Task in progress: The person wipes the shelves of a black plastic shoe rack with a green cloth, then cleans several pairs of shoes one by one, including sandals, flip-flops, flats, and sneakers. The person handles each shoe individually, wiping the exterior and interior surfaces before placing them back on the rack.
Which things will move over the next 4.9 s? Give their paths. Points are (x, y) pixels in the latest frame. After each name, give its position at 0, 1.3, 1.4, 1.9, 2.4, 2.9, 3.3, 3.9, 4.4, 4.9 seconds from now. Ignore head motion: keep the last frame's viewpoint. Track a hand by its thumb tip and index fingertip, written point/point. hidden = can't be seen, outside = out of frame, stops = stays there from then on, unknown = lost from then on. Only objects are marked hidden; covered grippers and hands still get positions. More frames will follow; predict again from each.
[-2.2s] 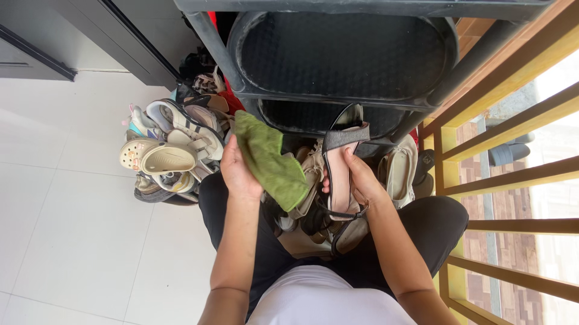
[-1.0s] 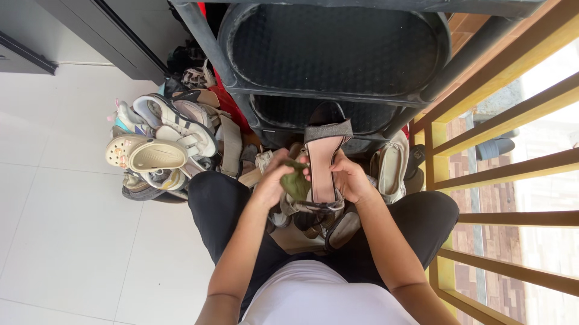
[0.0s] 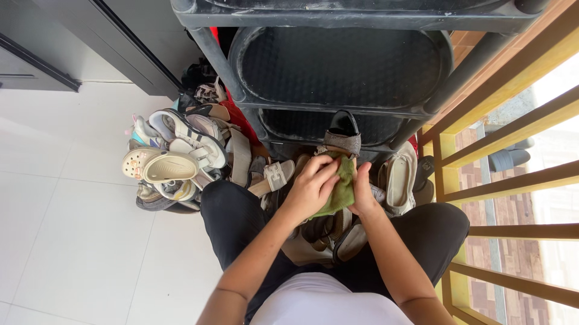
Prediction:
green cloth: (337, 187) (326, 176) (323, 185) (301, 151) (265, 165) (254, 102) (245, 116) (270, 188) (258, 178) (260, 178)
black ankle-strap sandal with pink insole: (342, 149) (315, 154) (321, 156) (304, 186) (256, 83) (252, 64) (244, 58) (240, 75) stops
black Mitata flip-flop: hidden hidden hidden hidden (317, 207) (317, 207) (317, 207) (321, 211) (320, 204) (329, 179)
left hand: (334, 180)/(337, 165) (323, 177)/(322, 173) (315, 183)/(317, 177) (295, 158)/(290, 146) (282, 170)/(248, 145) (262, 94)/(237, 87) (250, 115)/(233, 106) (263, 182)/(260, 172) (250, 177)/(246, 168) (259, 173)/(254, 160)
right hand: (371, 162)/(336, 148) (315, 178)/(327, 150) (318, 176)/(330, 149) (319, 190)/(311, 170) (286, 87)/(280, 88) (277, 57)/(273, 55) (283, 50)/(282, 50) (324, 198)/(334, 197) (334, 202)/(325, 178) (337, 186)/(345, 165)

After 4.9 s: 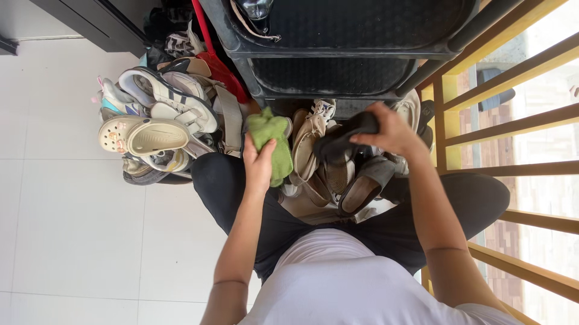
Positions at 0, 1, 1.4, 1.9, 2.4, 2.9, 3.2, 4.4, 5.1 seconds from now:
green cloth: (271, 143) (266, 101) (268, 89) (344, 130) (302, 138) (343, 124) (311, 157) (304, 102) (306, 168)
black Mitata flip-flop: (346, 137) (339, 110) (329, 139) (329, 112) (335, 111) (339, 94) (336, 111) (344, 137) (348, 117)
left hand: (270, 137)/(262, 123) (254, 102)/(252, 91) (277, 84)/(268, 73) (344, 152)/(345, 133) (308, 147)/(303, 132) (360, 151)/(340, 120) (320, 154)/(312, 141) (313, 126)/(310, 102) (289, 155)/(292, 143)
right hand: (353, 145)/(360, 121) (365, 141)/(371, 105) (354, 153)/(331, 137) (354, 122)/(333, 124) (358, 115)/(335, 116) (361, 117)/(342, 111) (358, 116)/(338, 110) (365, 132)/(338, 134) (375, 119)/(349, 120)

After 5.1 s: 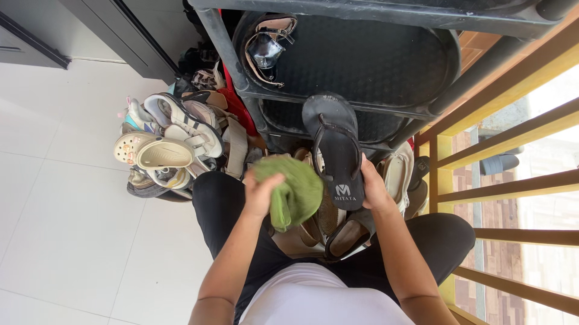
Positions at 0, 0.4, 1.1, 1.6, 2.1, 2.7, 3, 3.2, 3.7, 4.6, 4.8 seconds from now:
green cloth: (291, 190) (305, 133) (281, 142) (304, 131) (286, 139) (303, 149) (326, 162) (322, 164) (262, 110) (336, 153) (357, 154)
black Mitata flip-flop: (336, 150) (328, 156) (334, 142) (330, 163) (317, 152) (328, 155) (319, 131) (313, 134) (335, 154) (353, 118) (350, 125)
left hand: (278, 176)/(282, 166) (324, 139)/(302, 112) (270, 145)/(280, 126) (294, 106)/(292, 91) (300, 150)/(268, 124) (298, 159)/(303, 143) (320, 177)/(323, 152) (331, 175)/(346, 152) (255, 99)/(243, 73) (330, 159)/(327, 134) (357, 175)/(369, 159)
right hand: (361, 155)/(339, 153) (324, 172)/(332, 143) (335, 170)/(347, 138) (327, 186)/(330, 152) (325, 192)/(329, 154) (336, 171)/(338, 150) (318, 185)/(337, 144) (318, 190)/(328, 153) (361, 165)/(329, 159) (371, 145)/(342, 139) (363, 147)/(345, 138)

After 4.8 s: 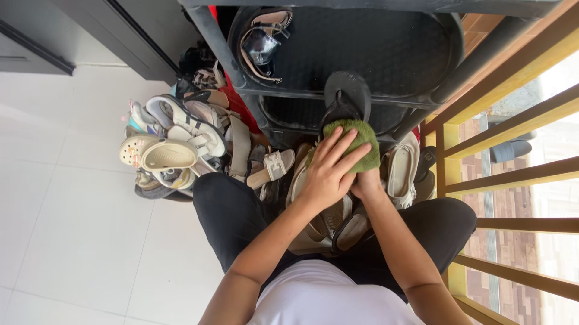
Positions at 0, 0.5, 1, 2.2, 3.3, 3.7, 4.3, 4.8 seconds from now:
green cloth: (355, 144) (296, 190) (331, 162) (262, 141) (299, 172) (297, 155) (269, 123) (251, 129)
black Mitata flip-flop: (347, 116) (379, 111) (330, 119) (298, 44) stops
black woven flat with glossy toe: hidden hidden hidden (343, 161) (360, 172) (337, 140) (298, 161) (312, 156)
left hand: (355, 166)/(367, 149) (298, 174)/(300, 159) (342, 156)/(338, 131) (241, 129)/(257, 122) (294, 159)/(298, 155) (300, 160)/(301, 147) (268, 126)/(261, 111) (258, 134)/(253, 122)
right hand: (361, 138)/(342, 130) (399, 131)/(372, 116) (348, 150)/(328, 150) (305, 31)/(324, 19) (357, 179)/(365, 158) (359, 170)/(365, 150) (330, 183)/(317, 168) (325, 181)/(320, 167)

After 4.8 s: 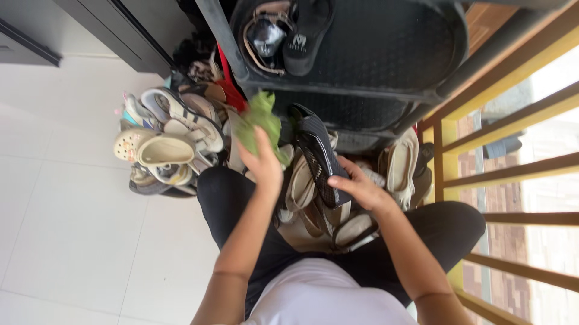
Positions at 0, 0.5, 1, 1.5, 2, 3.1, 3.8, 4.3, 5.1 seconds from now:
green cloth: (259, 126) (309, 118) (296, 153) (355, 157) (339, 189) (292, 124) (311, 166) (318, 147) (324, 156)
black woven flat with glossy toe: (318, 153) (327, 166) (357, 135) (343, 129) (351, 138) (326, 169) (368, 134) (343, 130) (359, 132)
left hand: (266, 131)/(260, 119) (312, 137)/(313, 118) (295, 151)/(288, 147) (369, 167)/(358, 143) (338, 184)/(338, 183) (299, 134)/(318, 139) (278, 151)/(287, 147) (362, 164)/(346, 126) (386, 187)/(354, 137)
right hand: (333, 179)/(326, 165) (322, 187)/(328, 153) (379, 153)/(353, 143) (350, 168)/(339, 162) (381, 155)/(369, 132) (330, 195)/(322, 182) (365, 161)/(364, 143) (337, 176)/(345, 140) (371, 155)/(366, 128)

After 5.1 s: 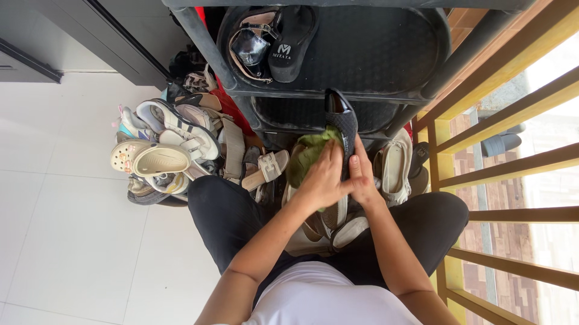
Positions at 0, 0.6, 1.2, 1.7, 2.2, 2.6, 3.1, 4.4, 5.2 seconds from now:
green cloth: (310, 157) (325, 202) (296, 126) (304, 170) (304, 126) (287, 117) (329, 154) (359, 171) (358, 177)
black woven flat with glossy toe: (343, 132) (340, 148) (325, 166) (322, 137) (298, 60) (287, 54) (285, 47) stops
left hand: (370, 184)/(340, 137) (349, 201)/(340, 187) (314, 139)/(312, 116) (302, 164)/(312, 157) (287, 128)/(296, 125) (263, 114)/(275, 99) (320, 152)/(329, 146) (356, 163)/(370, 169) (354, 169)/(369, 174)
right hand: (355, 154)/(351, 128) (364, 155)/(354, 132) (326, 176)/(326, 148) (338, 150)/(329, 136) (312, 27)/(310, 20) (303, 29)/(305, 29) (331, 165)/(336, 154) (417, 152)/(425, 159) (406, 151)/(410, 149)

